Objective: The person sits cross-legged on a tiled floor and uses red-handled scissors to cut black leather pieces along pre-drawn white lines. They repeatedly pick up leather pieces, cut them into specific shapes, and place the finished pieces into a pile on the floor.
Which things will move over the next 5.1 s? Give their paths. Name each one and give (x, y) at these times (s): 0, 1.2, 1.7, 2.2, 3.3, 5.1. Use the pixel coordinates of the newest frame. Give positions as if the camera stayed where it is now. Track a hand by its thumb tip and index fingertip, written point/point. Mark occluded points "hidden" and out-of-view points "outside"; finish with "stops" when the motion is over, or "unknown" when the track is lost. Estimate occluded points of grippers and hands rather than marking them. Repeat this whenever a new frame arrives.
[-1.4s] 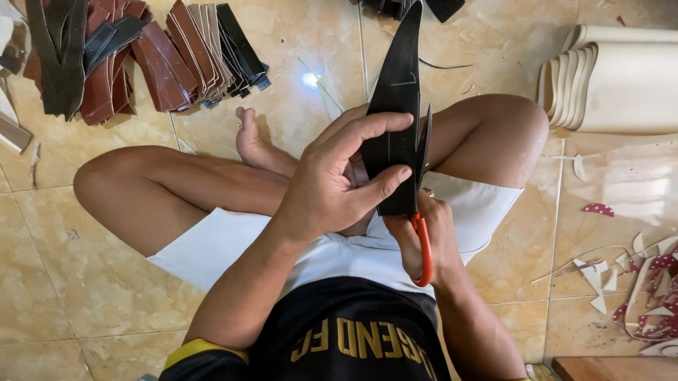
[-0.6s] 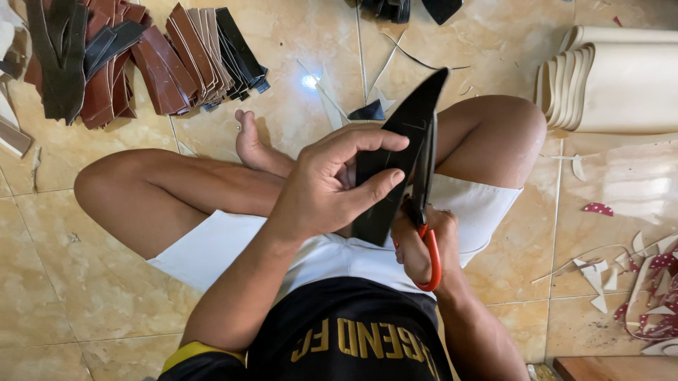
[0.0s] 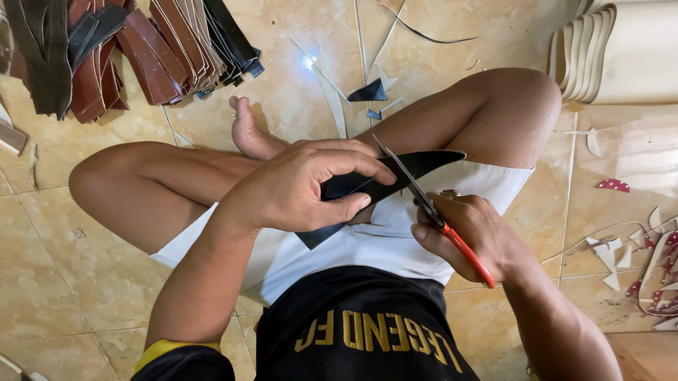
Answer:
red-handled scissors: (436, 217) (390, 203) (389, 208) (398, 189) (412, 171) (504, 194)
narrow black leather piece: (381, 180) (342, 99) (327, 111) (352, 124) outside outside
left hand: (365, 207)/(387, 179) (358, 157)/(349, 110) (351, 143)/(336, 89) (367, 146)/(352, 92) (115, 73)/(72, 42) outside
right hand: (417, 231)/(425, 225) (366, 209)/(374, 187) (370, 209)/(380, 222) (371, 192)/(376, 196) (396, 174)/(399, 197) (480, 187)/(464, 197)

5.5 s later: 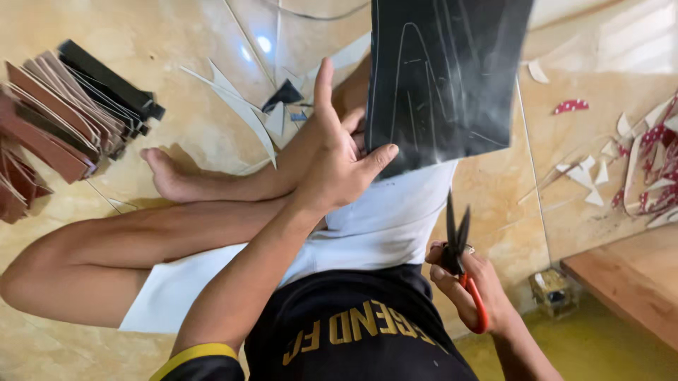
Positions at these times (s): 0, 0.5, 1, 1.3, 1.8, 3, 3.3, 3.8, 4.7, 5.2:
red-handled scissors: (460, 267) (434, 276) (429, 278) (427, 277) (423, 282) (419, 263) (419, 261) (425, 268) (451, 298) (439, 283)
black leather sheet with white lines: (445, 85) (445, 136) (433, 148) (422, 144) (416, 147) (422, 180) (419, 185) (418, 201) (412, 170) (405, 165)
left hand: (396, 146)/(353, 67) (416, 219)/(417, 177) (405, 237)/(401, 182) (404, 230)/(399, 174) (399, 232)/(392, 175) (388, 215)/(379, 154) (390, 228)/(376, 168) (372, 210)/(360, 163) (385, 248)/(400, 193) (384, 226)/(381, 194)
right hand: (438, 268)/(434, 259) (415, 282)/(412, 270) (411, 284)/(410, 280) (410, 284)/(420, 296) (403, 284)/(406, 277) (403, 297)/(401, 268) (403, 290)/(397, 250) (414, 291)/(402, 262) (453, 328)/(456, 332) (425, 289)/(421, 298)

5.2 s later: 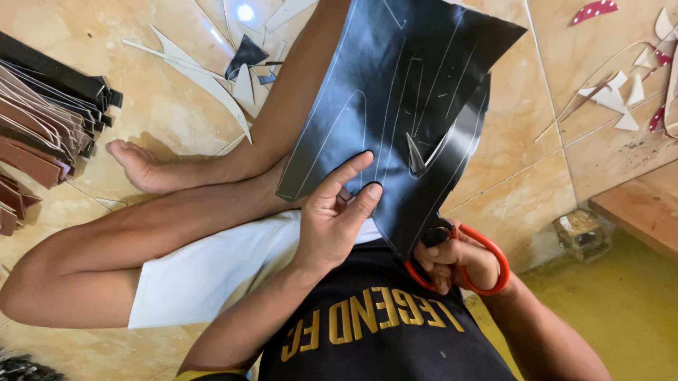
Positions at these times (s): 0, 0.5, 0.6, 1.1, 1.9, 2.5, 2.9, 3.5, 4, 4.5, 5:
red-handled scissors: (450, 246) (450, 263) (449, 263) (446, 260) (428, 183) (453, 214) (436, 210) (433, 211) (375, 204) stops
black leather sheet with white lines: (392, 122) (397, 121) (397, 121) (394, 133) (395, 154) (338, 156) (313, 153) (305, 152) (289, 91) (234, 89) (218, 94)
left hand: (378, 193)/(371, 159) (389, 201)/(380, 164) (390, 203)/(381, 167) (391, 211)/(382, 174) (385, 230)/(381, 193) (283, 216)/(285, 190) (265, 217)/(267, 193) (244, 216)/(243, 174) (306, 173)/(263, 129) (244, 134)/(226, 88) (248, 145)/(224, 120)
right hand: (435, 253)/(433, 262) (416, 247)/(415, 263) (411, 246)/(411, 259) (400, 237)/(403, 250) (401, 221)/(397, 210) (424, 229)/(409, 223) (403, 227)/(400, 219) (404, 230)/(399, 226) (346, 200)/(343, 209) (346, 224)/(359, 222) (367, 223)/(375, 222)

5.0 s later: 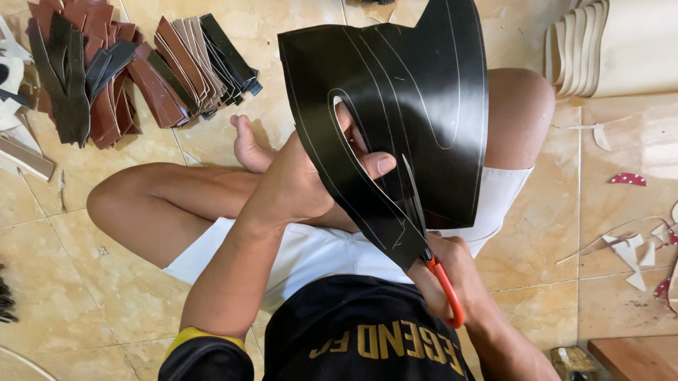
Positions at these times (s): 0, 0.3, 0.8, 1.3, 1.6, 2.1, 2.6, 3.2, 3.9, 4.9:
red-handled scissors: (429, 249) (426, 245) (421, 235) (416, 238) (455, 248) (493, 266) (495, 254) (495, 253) (493, 239) (425, 203)
black leather sheet with white lines: (387, 122) (378, 118) (372, 120) (396, 131) (457, 147) (511, 174) (502, 178) (500, 178) (422, 193) (322, 173)
left hand: (391, 166)/(376, 140) (393, 174)/(376, 157) (378, 175)/(363, 151) (380, 153)/(369, 100) (441, 185)/(440, 138) (507, 222)/(520, 180) (505, 221)/(520, 174) (498, 213)/(513, 181) (421, 220)/(440, 177) (314, 201)/(326, 150)
right hand: (413, 262)/(418, 264) (414, 256)/(418, 257) (415, 248)/(415, 252) (398, 244)/(403, 246) (431, 257)/(430, 257) (469, 263)/(469, 271) (470, 252)/(467, 267) (470, 252)/(466, 263) (467, 246)/(460, 240) (403, 209)/(414, 227)

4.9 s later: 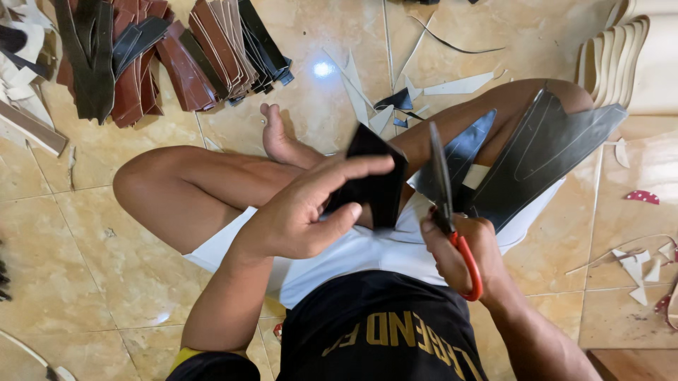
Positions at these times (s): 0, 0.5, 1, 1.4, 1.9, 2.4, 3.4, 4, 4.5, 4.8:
red-handled scissors: (449, 224) (418, 245) (426, 244) (441, 244) (456, 247) (530, 175) (445, 227) (425, 241) (429, 241) (432, 241)
black leather sheet with white lines: (371, 182) (353, 136) (360, 140) (367, 144) (366, 147) (400, 166) (371, 132) (372, 129) (373, 123) (373, 120)
left hand: (357, 209)/(380, 161) (365, 175)/(354, 122) (369, 180)/(357, 125) (378, 185)/(372, 131) (366, 184)/(364, 132) (376, 216)/(366, 176) (380, 160)/(379, 96) (384, 158)/(379, 98) (385, 153)/(377, 92) (390, 159)/(386, 96)
right hand: (427, 228)/(434, 247) (401, 252)/(410, 256) (408, 246)/(425, 266) (421, 253)/(438, 260) (439, 248)/(454, 257) (453, 173)/(476, 173) (418, 234)/(413, 232) (406, 250)/(414, 246) (409, 249)/(414, 251) (412, 244)/(421, 255)

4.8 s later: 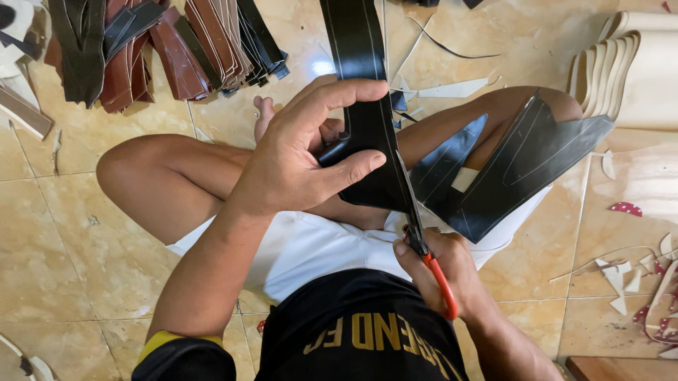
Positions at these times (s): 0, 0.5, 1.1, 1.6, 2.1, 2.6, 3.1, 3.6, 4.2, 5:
red-handled scissors: (420, 242) (426, 232) (429, 226) (422, 224) (430, 208) (423, 210) (435, 202) (438, 197) (452, 216) (457, 184)
black leather sheet with white lines: (366, 122) (393, 132) (394, 136) (386, 134) (406, 131) (399, 128) (417, 151) (422, 155) (412, 173) (394, 153)
left hand: (382, 162)/(379, 98) (400, 187)/(404, 119) (414, 181)/(411, 92) (403, 159)/(391, 82) (417, 173)/(412, 93) (404, 153)/(403, 77) (425, 170)/(424, 108) (427, 174)/(429, 126) (382, 192)/(401, 177) (350, 143)/(308, 70)
right hand: (400, 245)/(408, 256) (400, 231)/(409, 245) (406, 232)/(408, 218) (401, 239)/(409, 237) (396, 219)/(409, 211) (401, 214)/(396, 218) (405, 206)/(420, 201) (417, 195)/(419, 205) (436, 232)/(440, 222) (403, 197)/(411, 178)

